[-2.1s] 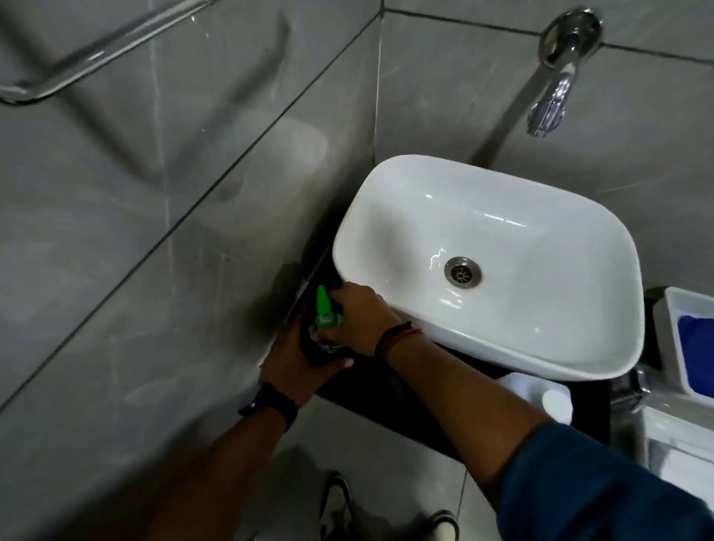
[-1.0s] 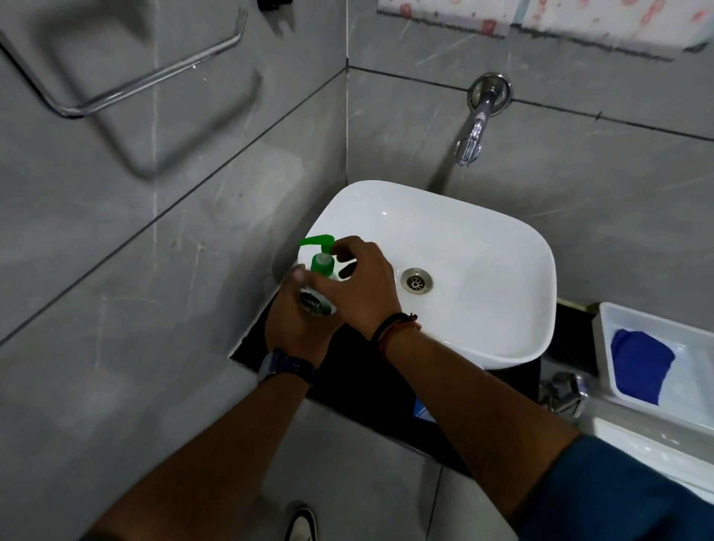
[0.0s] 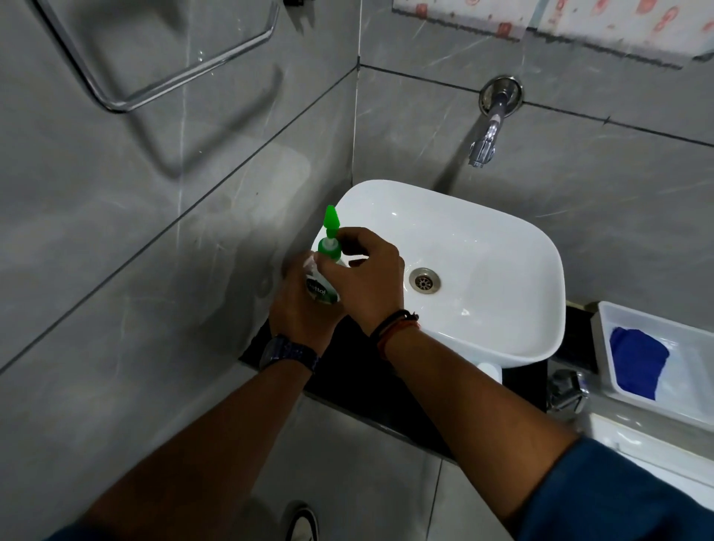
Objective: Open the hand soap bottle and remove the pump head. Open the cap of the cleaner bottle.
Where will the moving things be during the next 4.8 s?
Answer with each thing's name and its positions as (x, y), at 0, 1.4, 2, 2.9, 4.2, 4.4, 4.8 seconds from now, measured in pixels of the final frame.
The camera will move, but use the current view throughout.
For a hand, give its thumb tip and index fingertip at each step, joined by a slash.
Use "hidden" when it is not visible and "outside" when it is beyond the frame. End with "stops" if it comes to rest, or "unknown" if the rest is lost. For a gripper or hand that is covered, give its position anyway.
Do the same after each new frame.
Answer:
clear Dettol hand soap bottle: (321, 282) (284, 320) (283, 323) (291, 327) stops
green pump head with tube: (330, 238) (330, 345) (341, 331) (355, 345) stops
translucent bottle of blue cleaner: (449, 386) (449, 386) (449, 386) (486, 403) (475, 397) stops
small white screw cap: (490, 371) (490, 371) (490, 371) (485, 376) (400, 366) (402, 380) (401, 386)
left hand: (344, 285)/(324, 261) (314, 334)/(276, 298) (315, 331)/(261, 290) (491, 390)/(502, 360) (405, 372)/(400, 364) (404, 382)/(396, 376) (405, 382)/(377, 358)
right hand: (320, 252)/(329, 239) (340, 341)/(337, 334) (336, 332)/(342, 319) (464, 423)/(484, 361) (465, 419)/(475, 365) stops

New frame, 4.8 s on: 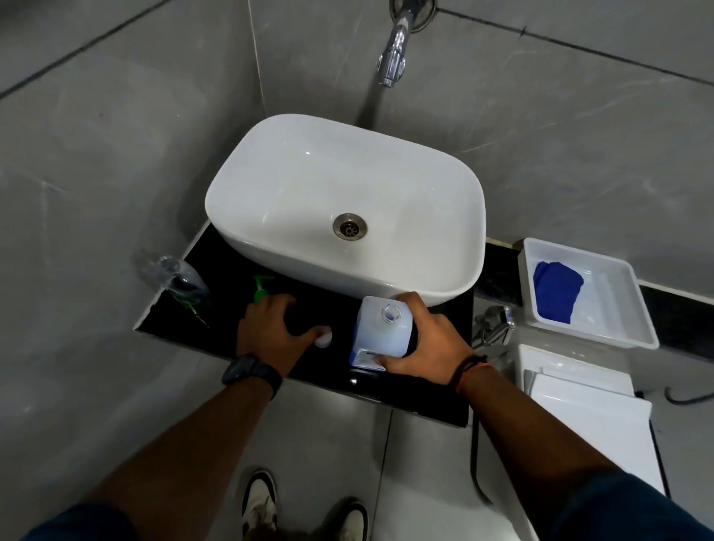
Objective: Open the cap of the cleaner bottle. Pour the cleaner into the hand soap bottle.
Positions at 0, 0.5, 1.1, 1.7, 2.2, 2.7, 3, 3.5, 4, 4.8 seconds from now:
clear Dettol hand soap bottle: (185, 283) (179, 281) (180, 211) (314, 53) (432, 14) outside outside outside stops
translucent bottle of blue cleaner: (382, 334) (381, 331) (363, 300) outside outside outside outside outside outside outside
left hand: (325, 332)/(294, 310) (219, 293)/(152, 269) (224, 225)/(162, 184) (383, 100)/outside (502, 69)/outside (527, 54)/outside (534, 58)/outside (536, 53)/outside (535, 52)/outside (535, 46)/outside
right hand: (376, 360)/(391, 306) (374, 357)/(391, 304) (353, 319)/(384, 273) (496, 10)/outside outside outside outside outside outside outside

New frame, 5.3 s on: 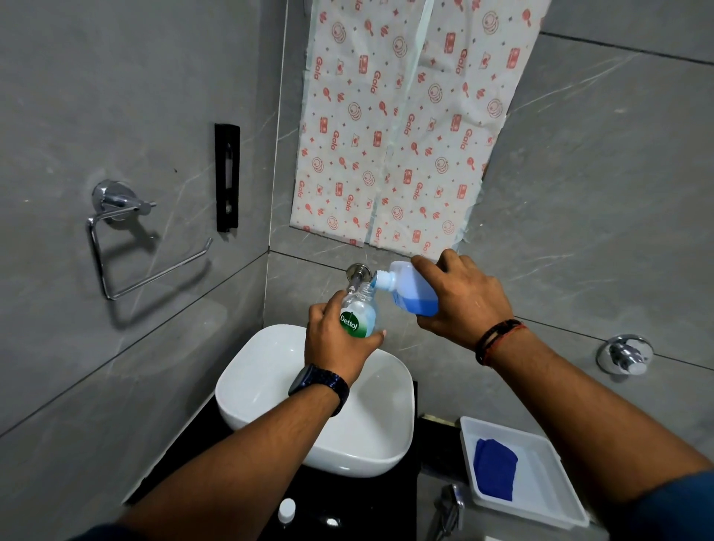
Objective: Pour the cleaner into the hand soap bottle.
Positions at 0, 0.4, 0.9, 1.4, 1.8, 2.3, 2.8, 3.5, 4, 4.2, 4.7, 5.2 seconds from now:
clear Dettol hand soap bottle: (357, 316) (356, 313) (357, 315) (356, 314) (356, 315) (357, 316) (359, 315) (364, 312) (370, 311) stops
translucent bottle of blue cleaner: (414, 289) (413, 287) (415, 288) (412, 287) (413, 289) (414, 291) (416, 290) (422, 289) (427, 288) stops
left hand: (386, 333)/(345, 291) (385, 332)/(344, 290) (387, 332)/(344, 290) (384, 332)/(344, 290) (385, 334)/(345, 292) (386, 334)/(347, 292) (388, 334)/(348, 291) (392, 332)/(354, 288) (397, 330)/(359, 286) stops
right hand: (421, 318)/(416, 259) (420, 318)/(416, 260) (421, 321)/(418, 262) (421, 318)/(415, 261) (422, 322)/(415, 264) (424, 323)/(416, 265) (426, 323)/(419, 265) (430, 320)/(425, 261) (435, 320)/(432, 261) stops

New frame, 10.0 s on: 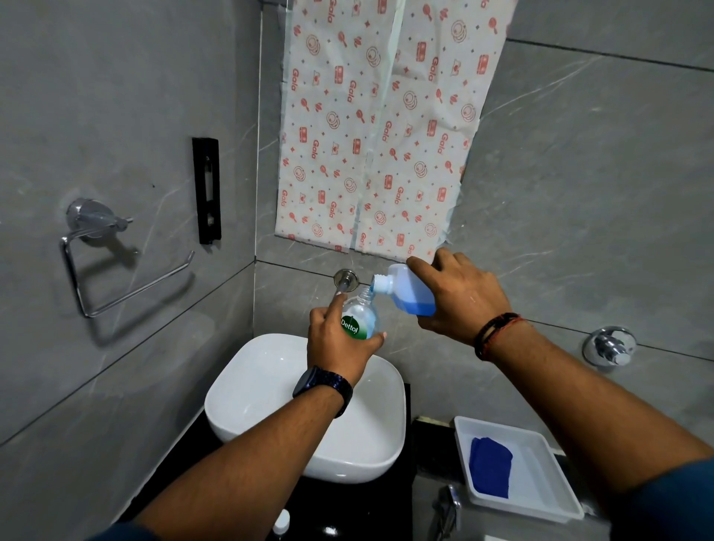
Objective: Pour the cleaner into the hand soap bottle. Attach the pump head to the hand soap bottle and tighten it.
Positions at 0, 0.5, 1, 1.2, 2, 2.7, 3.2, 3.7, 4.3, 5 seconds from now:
clear Dettol hand soap bottle: (358, 318) (358, 319) (355, 322) (353, 322) (222, 426) (190, 482) (191, 489) (190, 490) (180, 452) (241, 392)
green pump head with tube: hidden hidden hidden hidden (232, 488) (232, 488) (232, 488) (231, 481) (204, 374) (262, 286)
translucent bottle of blue cleaner: (413, 290) (412, 291) (410, 295) (404, 298) (339, 464) (328, 498) stops
left hand: (387, 335)/(345, 294) (386, 336)/(344, 294) (384, 337)/(343, 297) (382, 337)/(341, 298) (250, 437)/(220, 412) (220, 491)/(190, 469) (218, 500)/(187, 472) (216, 505)/(187, 472) (208, 463)/(173, 436) (269, 404)/(236, 367)
right hand: (423, 319)/(413, 264) (423, 319)/(412, 264) (417, 322)/(411, 266) (406, 329)/(408, 272) (333, 484)/(351, 439) (327, 522)/(341, 476) (277, 450)/(287, 446) (223, 489)/(235, 481) (198, 384)/(205, 365) (250, 303)/(262, 277)

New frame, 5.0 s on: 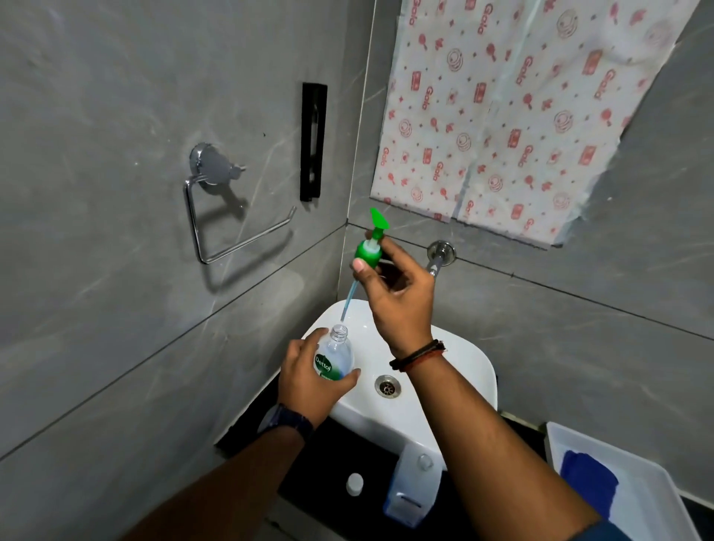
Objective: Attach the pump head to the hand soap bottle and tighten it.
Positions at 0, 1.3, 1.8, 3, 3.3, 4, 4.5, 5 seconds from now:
clear Dettol hand soap bottle: (332, 357) (353, 342) (355, 343) (348, 345) (347, 347) (337, 341) (277, 394) (268, 419)
green pump head with tube: (369, 249) (363, 303) (366, 302) (359, 306) (359, 308) (349, 305) (278, 368) (270, 397)
left hand: (360, 374)/(329, 330) (374, 360)/(352, 316) (380, 358)/(355, 309) (372, 363)/(353, 315) (371, 365)/(352, 318) (350, 361)/(336, 317) (303, 407)/(278, 378) (292, 433)/(270, 400)
right hand: (354, 266)/(369, 239) (348, 318)/(359, 307) (361, 320)/(358, 301) (346, 319)/(374, 292) (341, 322)/(372, 292) (326, 320)/(342, 305) (318, 406)/(323, 400) (279, 457)/(300, 424)

